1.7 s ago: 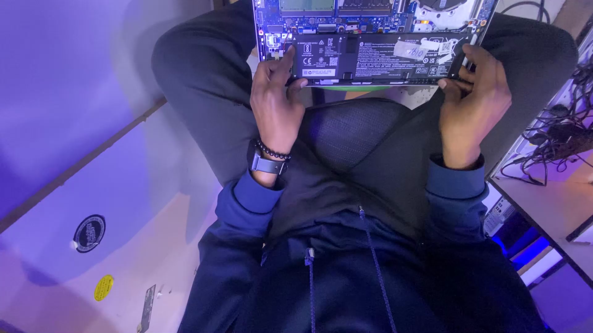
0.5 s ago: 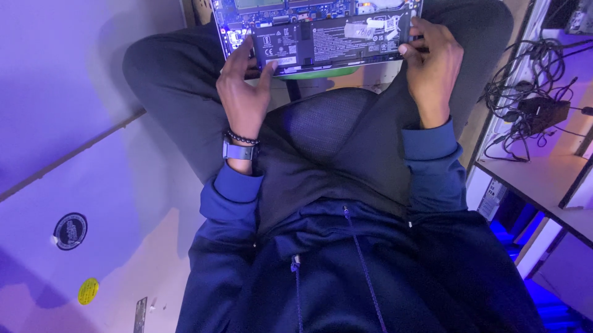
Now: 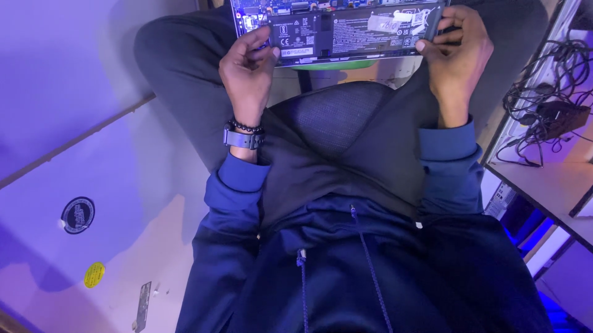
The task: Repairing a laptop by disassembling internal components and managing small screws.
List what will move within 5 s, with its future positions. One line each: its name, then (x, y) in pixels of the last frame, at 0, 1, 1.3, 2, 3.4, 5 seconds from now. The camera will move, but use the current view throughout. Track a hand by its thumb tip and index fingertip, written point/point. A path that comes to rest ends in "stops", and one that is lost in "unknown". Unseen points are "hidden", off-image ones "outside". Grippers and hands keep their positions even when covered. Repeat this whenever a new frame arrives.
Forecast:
black laptop battery: (353, 33) (353, 32) (355, 33) (348, 33) (362, 63) (362, 63)
left hand: (276, 50)/(265, 29) (275, 50)/(272, 33) (275, 55)/(278, 35) (342, 68)/(348, 48) (300, 115)/(302, 102) unknown
right hand: (418, 45)/(440, 15) (421, 43)/(437, 14) (424, 47)/(439, 14) (419, 45)/(427, 20) (414, 32)/outside outside

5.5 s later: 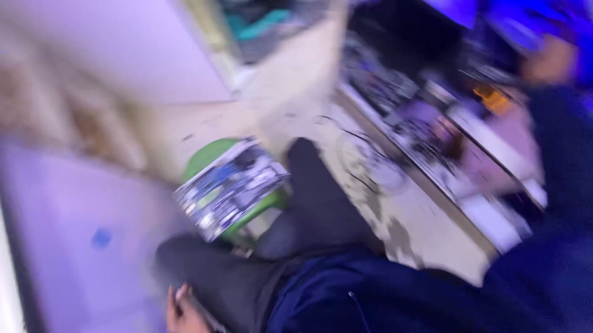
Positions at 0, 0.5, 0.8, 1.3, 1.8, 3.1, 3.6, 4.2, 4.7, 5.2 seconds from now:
clear plastic tub of screws: (542, 28) (405, 119) (246, 255) (209, 322) (216, 309) (206, 313) stops
screwdriver with gray and white striped handle: hidden hidden hidden (207, 328) (220, 309) (250, 268) (254, 263) (256, 262) stops
left hand: (181, 292)/(173, 286) (230, 258)/(217, 248) (204, 292)/(194, 262) (204, 332)/outside (215, 327)/(194, 321) (227, 295)/(217, 298) (217, 300)/(216, 295) (219, 297)/(221, 297) (222, 298)/(224, 297) (216, 293)/(215, 294)
right hand: (537, 50)/(534, 32) (430, 171)/(419, 158) (306, 272)/(296, 270) outside/(251, 332) (233, 304)/(228, 299) (256, 278)/(257, 263) (260, 272)/(261, 258) stops

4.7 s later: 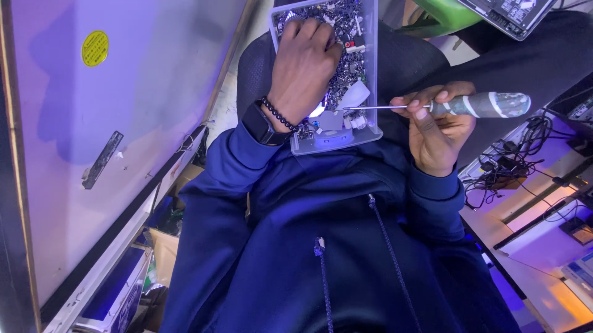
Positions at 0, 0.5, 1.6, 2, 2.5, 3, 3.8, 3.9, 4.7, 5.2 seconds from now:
screwdriver with gray and white striped handle: (441, 106) (443, 107) (448, 106) (456, 103) (462, 98) (467, 97) (465, 99) stops
tiny screw: hidden hidden hidden hidden hidden hidden hidden hidden (321, 49) (330, 63)
left hand: (326, 53)/(328, 57) (342, 51)/(336, 45) (331, 98)/(321, 93) (349, 69)/(328, 75) (326, 85)/(324, 85) (327, 84)/(320, 76) (310, 81)/(322, 64) (313, 79)/(327, 58) (319, 53)/(332, 36) (332, 65)/(343, 49)
right hand: (415, 107)/(441, 100) (415, 109)/(441, 101) (423, 105)/(450, 99) (434, 103)/(462, 97) (441, 97)/(466, 92) stops

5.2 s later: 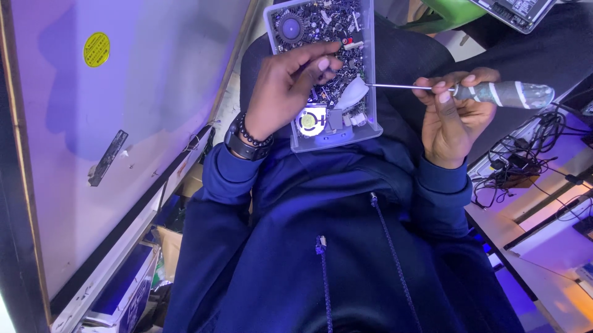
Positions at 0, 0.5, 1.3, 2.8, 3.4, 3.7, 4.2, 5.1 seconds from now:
tiny screw: (326, 58) (319, 58) (320, 60) (342, 80) hidden hidden hidden hidden
left hand: (327, 61)/(339, 44) (311, 65)/(331, 42) (324, 76)/(332, 46) (351, 76)/(338, 70) (327, 56)/(331, 46) (322, 54)/(332, 40) (307, 53)/(327, 28) (318, 66)/(335, 40)
right hand: (440, 89)/(468, 83) (440, 90)/(467, 85) (440, 91)/(466, 85) (440, 88)/(461, 76) (443, 85)/(463, 72) (441, 88)/(463, 77) stops

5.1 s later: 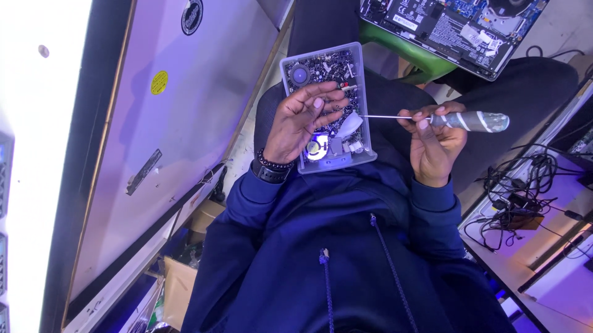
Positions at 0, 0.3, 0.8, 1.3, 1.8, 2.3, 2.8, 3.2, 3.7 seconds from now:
left hand: (321, 101)/(334, 83) (324, 97)/(334, 91) (322, 107)/(338, 101) (322, 117)/(328, 109) (331, 114)/(344, 104) (320, 121)/(319, 118) (321, 99)/(326, 90) (324, 99)/(329, 93) (323, 88)/(322, 68)

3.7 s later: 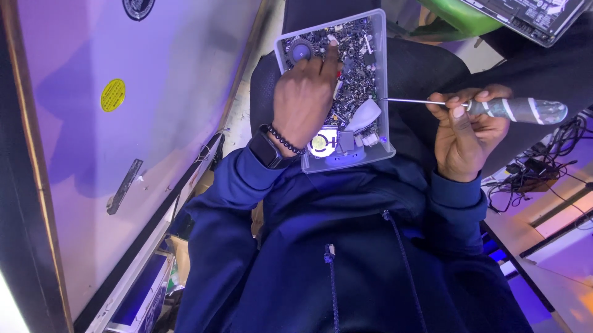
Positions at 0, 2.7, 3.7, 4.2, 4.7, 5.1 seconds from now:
screwdriver with gray and white striped handle: (475, 105) outside (483, 102) (475, 88) (480, 98) (479, 99)
left hand: (333, 67)/(332, 41) (386, 48)/(399, 30) (362, 56)/(360, 26) (326, 80)/(348, 50) (332, 53)/(349, 26) (306, 70)/(337, 38)

